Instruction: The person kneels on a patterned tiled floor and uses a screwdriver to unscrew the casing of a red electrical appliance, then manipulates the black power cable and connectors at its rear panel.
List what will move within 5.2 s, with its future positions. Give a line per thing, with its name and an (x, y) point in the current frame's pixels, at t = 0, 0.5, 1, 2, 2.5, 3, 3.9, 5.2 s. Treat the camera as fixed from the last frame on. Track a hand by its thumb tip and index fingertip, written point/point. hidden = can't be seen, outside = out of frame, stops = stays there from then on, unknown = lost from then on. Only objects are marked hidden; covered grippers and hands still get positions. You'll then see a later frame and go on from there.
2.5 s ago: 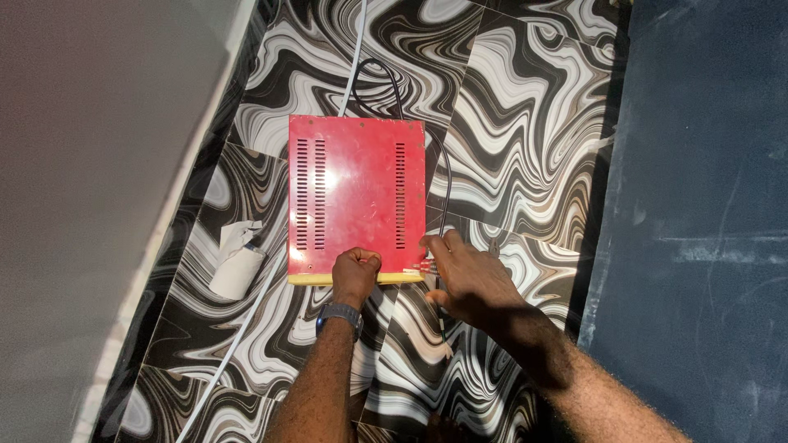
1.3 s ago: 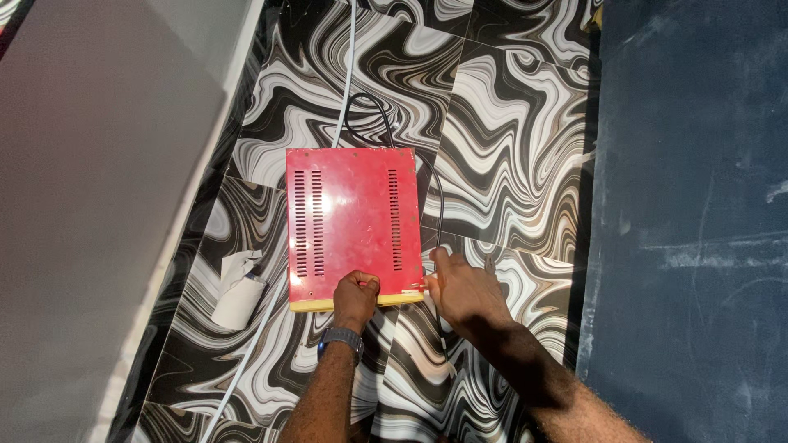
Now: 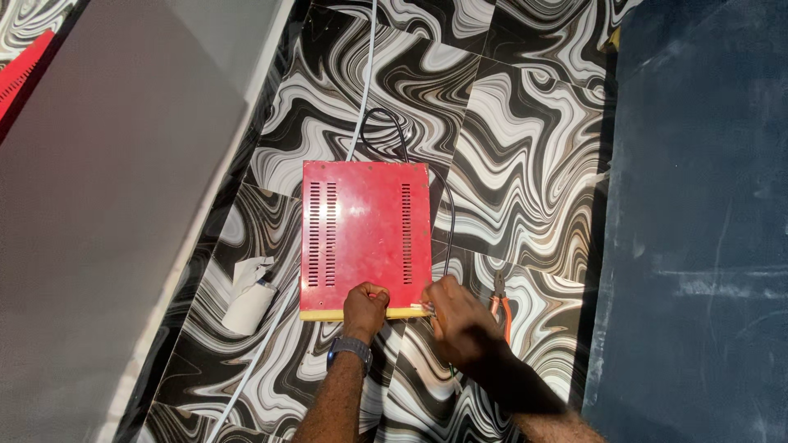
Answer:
red and white screwdriver: (431, 306) (432, 306) (435, 303) (433, 299) (434, 298) (433, 301) (457, 280) (452, 277)
left hand: (386, 292)/(385, 296) (385, 291)/(385, 295) (385, 292)/(384, 296) (384, 292)/(382, 296) (410, 304)/(402, 290) (417, 299)/(413, 297) (415, 297)/(406, 298) (396, 291)/(413, 287)
right hand: (436, 313)/(427, 296) (422, 330)/(430, 291) (424, 328)/(432, 285) (423, 299)/(440, 285) (432, 304)/(448, 293) (430, 312)/(438, 290) (462, 283)/(473, 267) (458, 274)/(473, 267)

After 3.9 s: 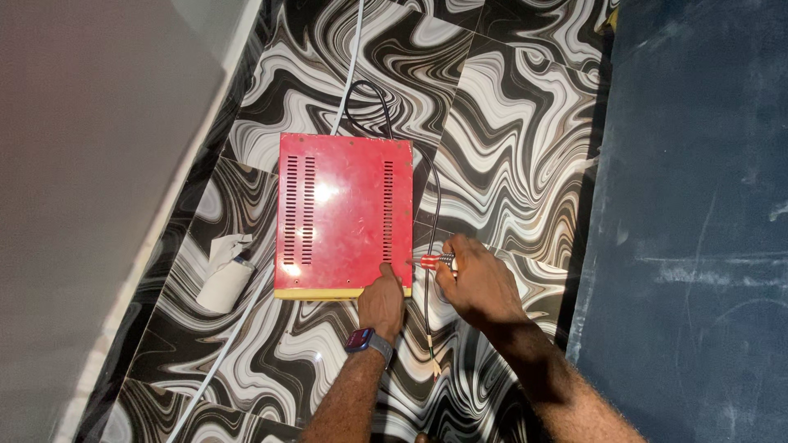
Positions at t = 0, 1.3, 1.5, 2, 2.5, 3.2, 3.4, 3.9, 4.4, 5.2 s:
red and white screwdriver: (435, 262) (430, 260) (419, 264) (404, 264) (407, 259) (409, 259) (394, 269) (393, 261) (400, 259) (399, 255)
left hand: (395, 279)/(386, 281) (376, 274)/(393, 270) (373, 274)/(392, 270) (373, 268)/(392, 271) stops
right hand: (439, 266)/(452, 249) (436, 256)/(452, 249) (424, 269)/(430, 259) (397, 264)/(408, 253) (428, 278)/(417, 268) (406, 269)/(419, 254) (409, 280)/(398, 270) (410, 274)/(397, 255) (399, 286)/(394, 242) (414, 268)/(395, 253)

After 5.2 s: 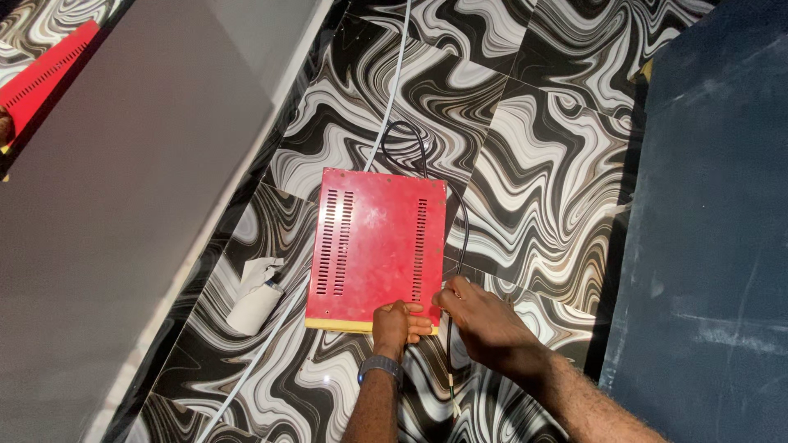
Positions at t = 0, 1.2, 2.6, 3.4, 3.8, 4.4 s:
right hand: (456, 318)/(437, 301) (447, 309)/(455, 296) (451, 327)/(441, 313) (451, 309)/(473, 304) (452, 310)/(472, 301) (448, 309)/(459, 285)

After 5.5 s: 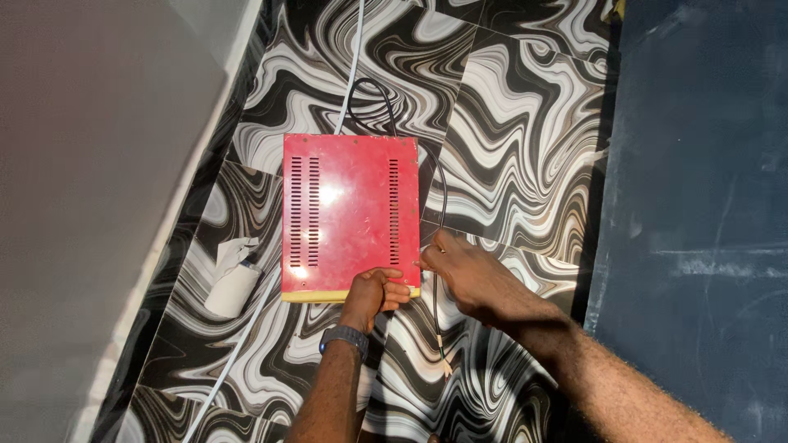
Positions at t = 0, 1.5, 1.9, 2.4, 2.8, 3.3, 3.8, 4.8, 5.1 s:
red and white screwdriver: (427, 257) (463, 217) (436, 197) (431, 199) (432, 198) (429, 197) (419, 203) (413, 190) (421, 191)
left hand: (381, 276)/(399, 276) (385, 250)/(398, 263) (381, 239)/(397, 245) (382, 239)/(396, 242) (381, 239)/(397, 241) (382, 238)/(397, 241) (381, 239)/(397, 241) (382, 236)/(397, 238) (379, 232)/(396, 238)
right hand: (443, 275)/(426, 257) (476, 220)/(476, 208) (447, 195)/(447, 185) (439, 197)/(441, 188) (441, 195)/(443, 189) (438, 191)/(441, 187) (412, 204)/(439, 208) (405, 188)/(416, 172) (417, 193)/(428, 169)

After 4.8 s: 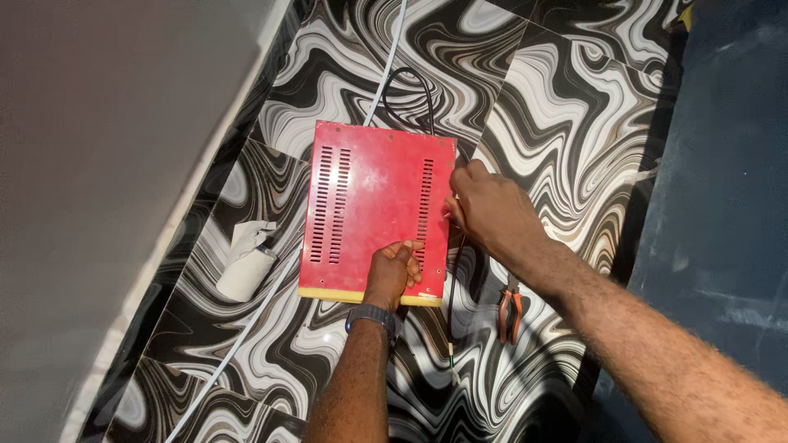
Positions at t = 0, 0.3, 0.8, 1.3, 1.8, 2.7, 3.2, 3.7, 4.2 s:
red and white screwdriver: (454, 207) (464, 210) (455, 214) (465, 207) (452, 213) (456, 215) (451, 207) (457, 214) (472, 210)
left hand: (408, 243)/(423, 247) (405, 239)/(421, 247) (383, 231)/(418, 249) (394, 252)/(412, 247) (389, 238)/(410, 246) (392, 234)/(412, 247) stops
right hand: (446, 203)/(460, 187) (461, 212)/(475, 186) (445, 228)/(454, 193) (463, 219)/(487, 189) (456, 207)/(470, 190) (450, 229)/(468, 195) (439, 208)/(441, 188) (453, 232)/(466, 191) (477, 220)/(474, 195)

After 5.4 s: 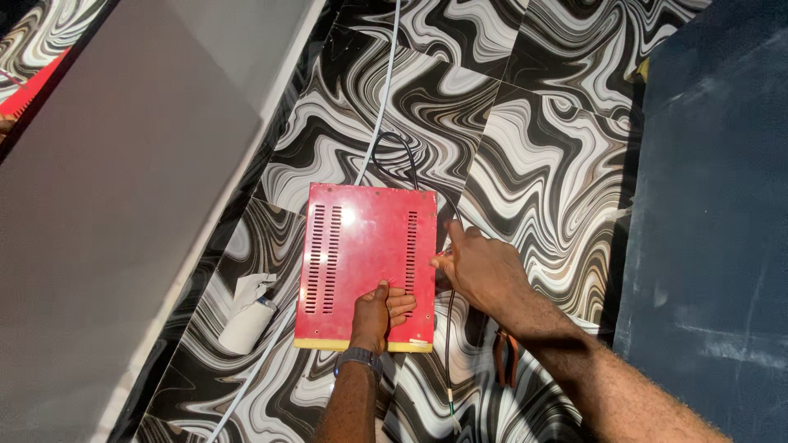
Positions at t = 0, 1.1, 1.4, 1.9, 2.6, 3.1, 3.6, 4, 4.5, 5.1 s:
red and white screwdriver: (445, 256) (431, 261) (441, 258) (439, 258) (426, 257) (419, 256) (430, 256) (432, 260) (428, 253) (426, 251)
right hand: (438, 262)/(459, 238) (433, 275)/(427, 262) (440, 251)/(456, 242) (440, 255)/(464, 249) (425, 273)/(420, 268) (431, 277)/(416, 257) (425, 275)/(424, 233) (438, 269)/(428, 252) (436, 261)/(434, 246) (440, 267)/(435, 259)

